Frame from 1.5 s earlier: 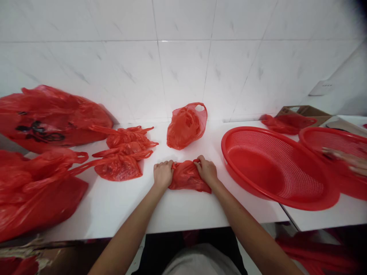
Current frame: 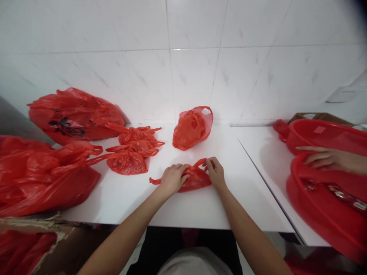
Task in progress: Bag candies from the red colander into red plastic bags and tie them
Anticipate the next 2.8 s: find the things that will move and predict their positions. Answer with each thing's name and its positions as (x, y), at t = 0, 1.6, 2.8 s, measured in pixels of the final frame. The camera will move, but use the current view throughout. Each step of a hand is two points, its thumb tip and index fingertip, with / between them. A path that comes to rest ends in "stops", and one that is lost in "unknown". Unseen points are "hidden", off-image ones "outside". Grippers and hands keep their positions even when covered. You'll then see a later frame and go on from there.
small tied red plastic bag of candies: (193, 179) (29, 274) hidden
left hand: (189, 175)/(192, 168) (26, 252)/(26, 251) (123, 160)/(125, 159)
right hand: (207, 160)/(206, 165) (122, 209)/(121, 209) (123, 207)/(120, 210)

